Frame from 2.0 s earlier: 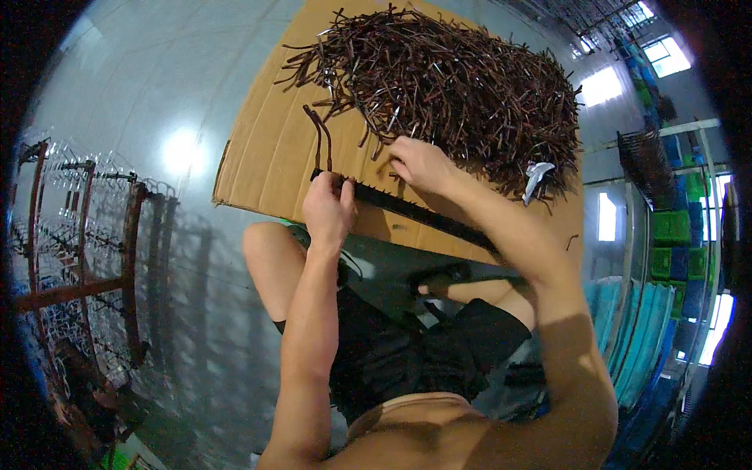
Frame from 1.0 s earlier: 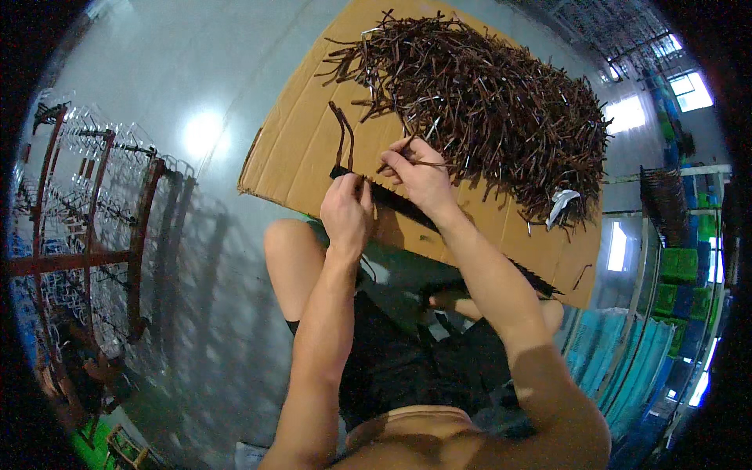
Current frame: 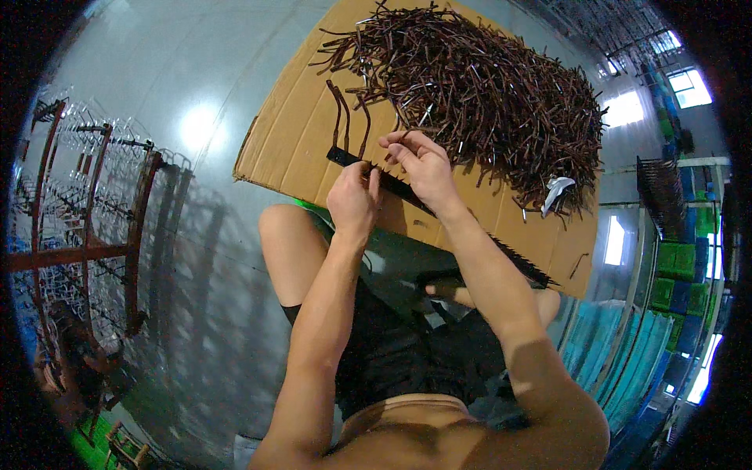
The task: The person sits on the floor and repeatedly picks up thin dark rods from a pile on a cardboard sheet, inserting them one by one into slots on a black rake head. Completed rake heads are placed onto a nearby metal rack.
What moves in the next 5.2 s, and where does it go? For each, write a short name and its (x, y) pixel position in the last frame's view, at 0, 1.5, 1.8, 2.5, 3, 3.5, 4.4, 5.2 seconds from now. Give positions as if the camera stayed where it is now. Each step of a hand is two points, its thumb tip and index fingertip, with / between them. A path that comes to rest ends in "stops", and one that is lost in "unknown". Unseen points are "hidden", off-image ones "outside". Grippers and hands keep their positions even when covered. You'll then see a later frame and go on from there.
black slotted rake bar: (430, 207) (424, 211) (404, 191) (403, 191) (399, 197) (398, 188) (385, 184) (386, 184)
thin dark brown rod: (367, 127) (369, 127) (335, 112) (337, 110) (333, 114) (326, 111) (316, 111) (310, 102)
thin dark brown rod: (405, 136) (385, 138) (352, 119) (353, 118) (350, 121) (342, 118) (332, 119) (326, 108)
thin dark brown rod: hidden hidden (368, 86) (387, 127) (387, 130) (359, 126) (332, 119) (342, 115)
thin dark brown rod: hidden hidden hidden hidden hidden (399, 106) (353, 125) (362, 121)
left hand: (375, 171)/(367, 167) (374, 170)/(369, 171) (346, 156)/(340, 165) (360, 161)/(353, 158) (357, 162)/(353, 164) (360, 162)/(352, 161) (346, 159)/(343, 169) (366, 164)/(359, 160)
right hand: (394, 144)/(389, 140) (375, 161)/(379, 154) (378, 96)/(375, 90) (373, 142)/(374, 140) (365, 152)/(366, 148) (409, 131)/(412, 120) (395, 127)/(387, 120) (384, 136)/(385, 121)

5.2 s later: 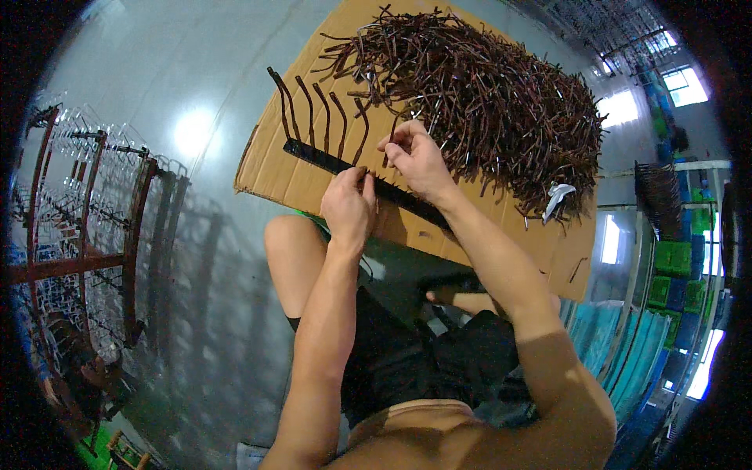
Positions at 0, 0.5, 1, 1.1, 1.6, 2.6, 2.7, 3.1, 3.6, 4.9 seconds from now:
thin dark brown rod: (311, 110) (307, 113) (297, 107) (298, 108) (298, 107) (284, 103) (284, 101) (281, 100) (283, 101) (272, 96)
thin dark brown rod: (328, 116) (324, 119) (314, 114) (315, 114) (316, 113) (301, 109) (300, 107) (298, 105) (298, 108) (287, 101)
thin dark brown rod: (344, 123) (340, 126) (330, 120) (330, 121) (332, 121) (316, 115) (316, 113) (313, 112) (314, 114) (302, 107)
thin dark brown rod: (365, 130) (362, 133) (351, 127) (352, 126) (353, 125) (337, 120) (336, 118) (333, 117) (334, 118) (322, 112)
thin dark brown rod: (391, 135) (393, 144) (366, 135) (366, 135) (368, 134) (352, 126) (352, 124) (348, 125) (350, 125) (337, 118)
thin dark brown rod: hidden hidden (392, 138) (395, 141) (397, 146) (369, 134) (369, 133) (365, 133) (366, 133) (353, 126)
thin dark brown rod: hidden hidden hidden hidden hidden hidden hidden (399, 117) (399, 151) (374, 137)
right hand: (387, 146)/(389, 130) (380, 157)/(381, 151) (408, 157)/(404, 154) (407, 161)/(409, 153) (387, 154)/(390, 149) (414, 135)/(411, 131) (412, 139)/(412, 135) (410, 137)/(409, 131) (394, 150)/(391, 140) (395, 151)/(398, 153)

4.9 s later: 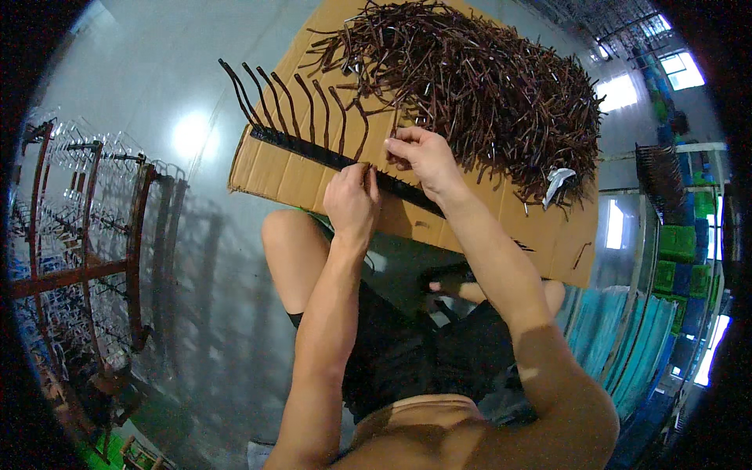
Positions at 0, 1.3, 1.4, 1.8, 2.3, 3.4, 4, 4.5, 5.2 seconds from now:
black slotted rake bar: (381, 180) (386, 183) (386, 182) (384, 183) (374, 176) (369, 175) (346, 165) stops
thin dark brown rod: (261, 94) (254, 94) (253, 95) (251, 95) (241, 92) (228, 90) hidden hidden hidden
thin dark brown rod: (276, 99) (268, 98) (266, 99) (263, 98) (253, 96) (238, 94) hidden hidden hidden
thin dark brown rod: (291, 103) (281, 103) (280, 102) (276, 101) (265, 99) (249, 96) hidden hidden hidden
thin dark brown rod: (311, 107) (301, 105) (299, 105) (295, 104) (283, 100) (265, 95) hidden hidden hidden
thin dark brown rod: (327, 112) (316, 110) (314, 110) (309, 109) (297, 104) (278, 100) hidden hidden hidden
thin dark brown rod: (343, 119) (331, 116) (329, 116) (326, 115) (312, 110) (292, 105) hidden hidden hidden
thin dark brown rod: (365, 129) (352, 126) (350, 125) (346, 125) (334, 120) (311, 112) hidden hidden hidden
thin dark brown rod: (392, 135) (369, 132) (367, 131) (363, 132) (349, 125) (329, 118) hidden hidden hidden
thin dark brown rod: hidden (408, 143) (407, 143) (406, 142) (360, 134) (339, 126) hidden hidden hidden
thin dark brown rod: hidden hidden hidden hidden (423, 117) (363, 133) (363, 132) (351, 133) (349, 125)
thin dark brown rod: hidden hidden hidden hidden hidden (388, 106) (396, 133) (365, 138) (364, 132)
right hand: (387, 142)/(390, 144) (390, 153)/(388, 155) (387, 157)/(386, 155) (386, 160)/(385, 157) (437, 132)/(426, 121) (400, 98)/(403, 108) (383, 147)/(396, 131) (374, 160)/(366, 141) (389, 150)/(390, 150)

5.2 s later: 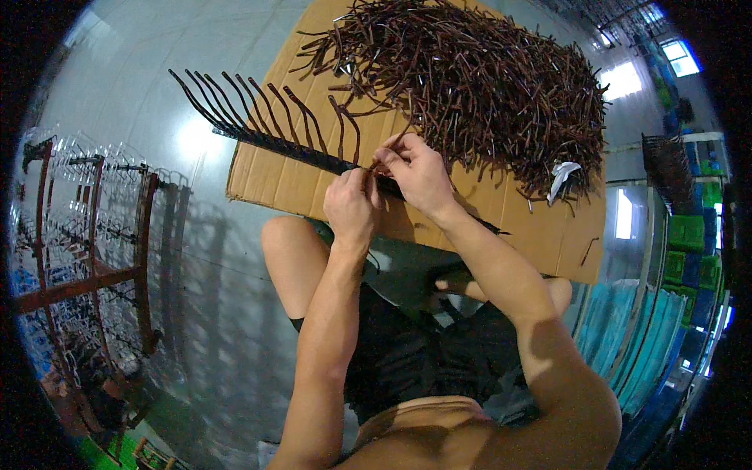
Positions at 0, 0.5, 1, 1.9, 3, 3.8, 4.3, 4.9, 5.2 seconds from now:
black slotted rake bar: (341, 167) (335, 165) (336, 165) (328, 165) (328, 165) (333, 165) (329, 165) (326, 168) (321, 164)
thin dark brown rod: (341, 127) (322, 123) (323, 124) (299, 121) hidden hidden hidden hidden hidden
thin dark brown rod: (357, 134) (336, 130) (339, 130) (314, 126) hidden hidden hidden hidden hidden
thin dark brown rod: (396, 141) (361, 135) (363, 137) (337, 131) (329, 128) (338, 127) (334, 124) (321, 128) (325, 128)
thin dark brown rod: hidden (387, 107) (402, 152) (354, 138) (345, 134) (355, 131) (350, 127) (336, 135) (341, 134)
thin dark brown rod: hidden hidden (375, 111) (365, 118) (357, 143) (372, 135) (366, 134) (351, 142) (356, 141)
thin dark brown rod: hidden hidden hidden hidden hidden (415, 140) (401, 135) hidden hidden
left hand: (372, 175)/(366, 178) (355, 172)/(350, 178) (376, 173)/(366, 172) (355, 168)/(349, 174) (362, 173)/(358, 176) (379, 177)/(371, 177) (377, 177)/(370, 179) (361, 178)/(355, 178) (374, 181)/(365, 177)
right hand: (383, 151)/(384, 151) (388, 117)/(392, 115) (401, 155)/(407, 152) (386, 129)/(376, 121) (365, 163)/(368, 153) (405, 150)/(405, 149) (380, 163)/(387, 159) (436, 128)/(446, 121) (431, 126)/(440, 119)

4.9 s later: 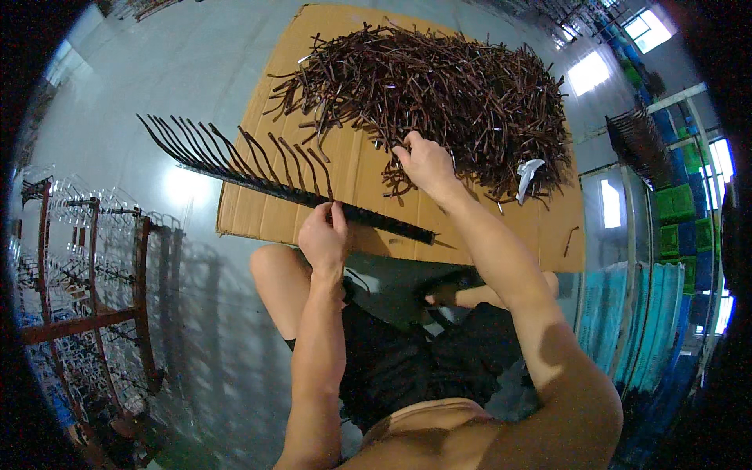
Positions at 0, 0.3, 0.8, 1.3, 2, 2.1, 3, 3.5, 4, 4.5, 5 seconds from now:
black slotted rake bar: (305, 199) (301, 196) (294, 196) (296, 196) (302, 196) (301, 198) (295, 194) (297, 193) (293, 196) (291, 194) (288, 190)
thin dark brown rod: hidden (399, 138) (365, 165) (344, 177) (347, 174) (344, 178) (348, 173) (333, 171) stops
thin dark brown rod: hidden hidden hidden hidden hidden (407, 130) (385, 169) (349, 175) (349, 176) (342, 177) (352, 176)
thin dark brown rod: hidden hidden hidden hidden hidden hidden hidden (363, 182) (378, 161) (381, 179) hidden
left hand: (338, 204)/(333, 205) (350, 205)/(342, 203) (349, 204)/(342, 203) (346, 207)/(339, 205) (361, 211)/(352, 209) (360, 210)/(351, 209) (361, 206)/(354, 205) (348, 206)/(344, 211) (361, 211)/(355, 213) (360, 212)/(353, 217) (356, 214)/(351, 215)
right hand: (403, 149)/(412, 142) (398, 149)/(406, 140) (358, 188)/(363, 172) (349, 201)/(349, 192) (404, 156)/(408, 145) (402, 155)/(406, 141) (368, 195)/(370, 187) (379, 175)/(371, 165) (372, 176)/(373, 176) (370, 193)/(372, 191) (408, 150)/(401, 143)

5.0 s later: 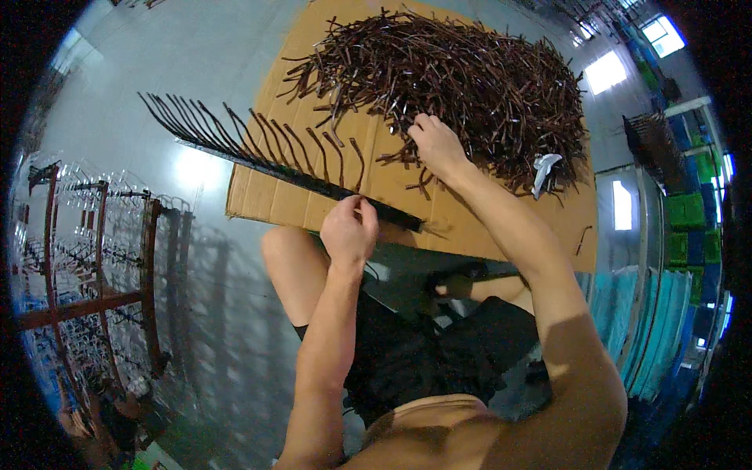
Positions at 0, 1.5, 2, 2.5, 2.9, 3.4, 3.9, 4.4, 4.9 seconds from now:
thin dark brown rod: (362, 164) (343, 154) (338, 159) (339, 158) (333, 160) (328, 161) hidden hidden hidden
thin dark brown rod: hidden (364, 157) (358, 165) (359, 163) (354, 165) (350, 167) (329, 161) (334, 157) (335, 157)
thin dark brown rod: hidden (379, 176) (376, 177) (378, 175) (371, 176) (367, 178) (344, 169) (350, 164) (352, 164)
thin dark brown rod: hidden (380, 165) (390, 160) (404, 181) (410, 185) (396, 181) (360, 175) (366, 170) (367, 169)
thin dark brown rod: hidden hidden hidden hidden hidden hidden (405, 153) (416, 184) (397, 182)
left hand: (365, 203)/(360, 203) (372, 205)/(367, 198) (371, 204)/(363, 204) (383, 209)/(376, 205) (380, 209)/(376, 209) (379, 210)/(375, 209) (364, 206)/(359, 208) (377, 206)/(370, 208) (377, 207)/(371, 209)
right hand: (419, 140)/(413, 133) (384, 198)/(380, 188) (384, 193)/(388, 188) (394, 196)/(396, 188) (393, 200)/(396, 193) (387, 202)/(389, 196) (408, 164)/(410, 165) (410, 194)/(411, 194) (384, 196)/(388, 189)

